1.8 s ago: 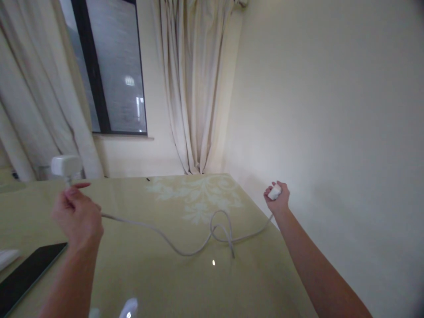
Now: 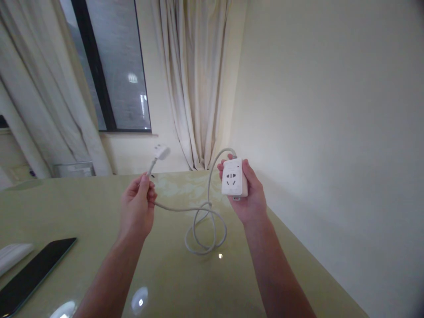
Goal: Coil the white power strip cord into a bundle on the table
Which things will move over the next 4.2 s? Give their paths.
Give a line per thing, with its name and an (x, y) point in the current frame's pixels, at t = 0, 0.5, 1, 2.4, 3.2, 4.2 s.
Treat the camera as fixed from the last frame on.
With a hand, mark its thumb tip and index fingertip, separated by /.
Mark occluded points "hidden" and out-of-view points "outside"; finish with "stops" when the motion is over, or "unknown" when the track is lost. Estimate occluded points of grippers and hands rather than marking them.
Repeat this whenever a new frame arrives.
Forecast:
white power strip with cord: (233, 178) (207, 209) (214, 210) (200, 230) (207, 223) (207, 221)
left hand: (153, 176)/(155, 177) (173, 191)/(173, 194) unknown
right hand: (243, 159)/(229, 158) (198, 224)/(194, 197) (212, 219)/(213, 207) (208, 230)/(211, 212) (225, 212)/(219, 216) (220, 211)/(219, 210)

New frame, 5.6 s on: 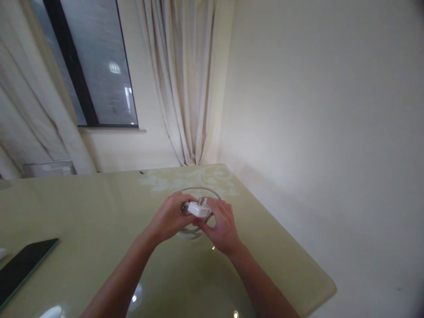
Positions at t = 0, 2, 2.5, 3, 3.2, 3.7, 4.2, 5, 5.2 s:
white power strip with cord: (194, 218) (242, 194) (233, 168) (200, 158) (193, 160) (193, 159) (206, 159) (247, 158) (216, 159)
left hand: (198, 213)/(197, 204) (267, 275)/(263, 296) (157, 173)/(153, 184) unknown
right hand: (199, 218)/(203, 204) (245, 186)/(241, 195) (239, 162)/(232, 169) (200, 161)/(201, 160) (191, 163)/(192, 159) (192, 162)/(192, 159) (208, 155)/(207, 156) (253, 153)/(251, 156) (212, 157)/(221, 155)

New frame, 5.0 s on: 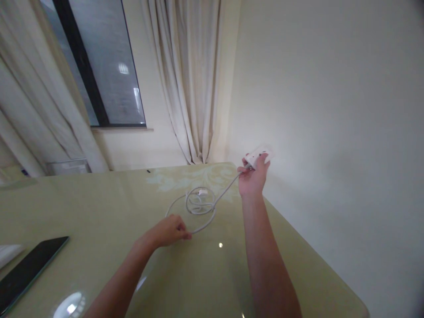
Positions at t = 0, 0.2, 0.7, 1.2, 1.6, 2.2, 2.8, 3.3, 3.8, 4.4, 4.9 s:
white power strip with cord: (257, 157) (223, 159) (199, 189) (180, 198) (131, 204) (120, 204) (112, 202) (114, 202) (141, 216) (143, 237) (129, 249)
left hand: (191, 235)/(181, 241) (186, 233)/(181, 226) (203, 223)/(204, 210) (185, 236)/(188, 224) (142, 226)/(154, 220) (162, 223)/(167, 215) (147, 223)/(152, 216) (146, 220)/(151, 220) (187, 236)/(186, 239) (186, 205)/(187, 209) (180, 189)/(180, 192)
right hand: (265, 152)/(262, 154) (218, 157)/(228, 154) (191, 189)/(201, 185) (195, 197)/(198, 185) (201, 222)/(200, 204) (200, 221)/(199, 211) (203, 219)/(202, 218) (202, 219)/(208, 224) (204, 215)/(207, 208) (219, 202)/(218, 203) (186, 194)/(189, 187)

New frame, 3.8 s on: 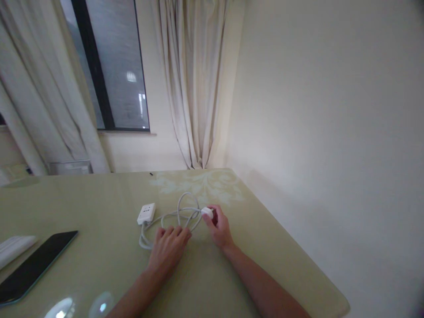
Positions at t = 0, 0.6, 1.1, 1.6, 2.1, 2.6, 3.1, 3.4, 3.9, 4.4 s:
white power strip with cord: (146, 214) (148, 234) (136, 242) (147, 266) (160, 261) (167, 258) (194, 187) (214, 173) (200, 179) (184, 208)
left hand: (187, 235)/(186, 238) (187, 206)/(187, 210) (183, 190)/(182, 193) (188, 192)/(180, 187) (149, 187)/(139, 184) (144, 205)/(140, 202) (168, 188)/(165, 190) (196, 211)/(193, 216) (191, 193)/(190, 187) (187, 191)/(181, 180)
right hand: (204, 215)/(206, 209) (218, 203)/(217, 206) (189, 195)/(191, 189) (187, 196)/(184, 188) (220, 175)/(216, 176) (178, 253)/(182, 233) (187, 196)/(192, 191) (209, 174)/(210, 176) (198, 187)/(203, 171) (182, 198)/(179, 204)

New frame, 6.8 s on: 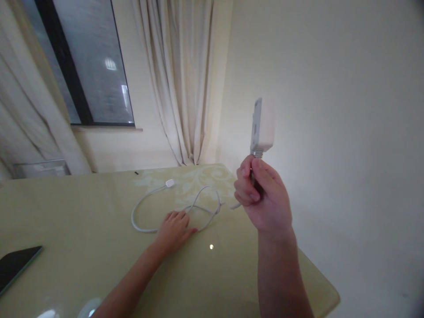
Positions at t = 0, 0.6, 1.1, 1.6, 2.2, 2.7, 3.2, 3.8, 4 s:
white power strip with cord: (262, 126) (270, 143) (230, 159) (203, 174) (180, 188) (180, 192) (153, 178) (148, 194) (154, 199)
left hand: (195, 227)/(189, 227) (202, 221)/(204, 219) (186, 193)/(192, 188) (157, 177)/(166, 183) (168, 189)/(170, 169) (171, 193)/(174, 174) (144, 183)/(136, 188) (130, 204)/(132, 201) (138, 210)/(142, 206)
right hand: (253, 158)/(245, 176) (266, 149)/(262, 162) (202, 165)/(199, 174) (210, 166)/(213, 164) (187, 177)/(182, 187) (187, 177)/(180, 179) (210, 167)/(205, 170) (258, 159)/(249, 185) (255, 158)/(251, 185)

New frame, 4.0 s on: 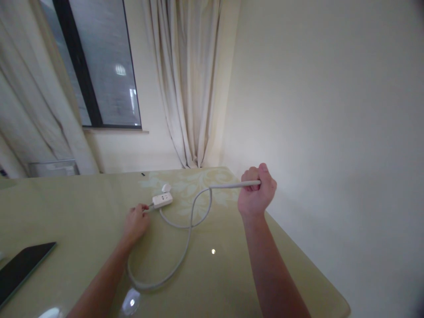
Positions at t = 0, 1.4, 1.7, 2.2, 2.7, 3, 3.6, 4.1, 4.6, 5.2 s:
white power strip with cord: (162, 201) (155, 208) (161, 207) (165, 214) (159, 194) (158, 196) (132, 215) (114, 237) (151, 221) (144, 241)
left hand: (145, 211)/(148, 207) (183, 188)/(184, 192) (180, 186)/(187, 195) (212, 238)/(212, 219) (172, 203)/(170, 206) (165, 206)/(165, 213) (144, 202)/(140, 209) (152, 205)/(151, 211) (140, 223)/(161, 214) (139, 243)/(140, 244)
right hand: (263, 162)/(259, 189) (178, 192)/(184, 190) (170, 214)/(167, 200) (208, 169)/(208, 178) (264, 155)/(257, 162) (252, 160)/(246, 165) (269, 180)/(261, 173) (307, 171)/(299, 165) (309, 155)/(299, 152) (296, 152)/(288, 147)

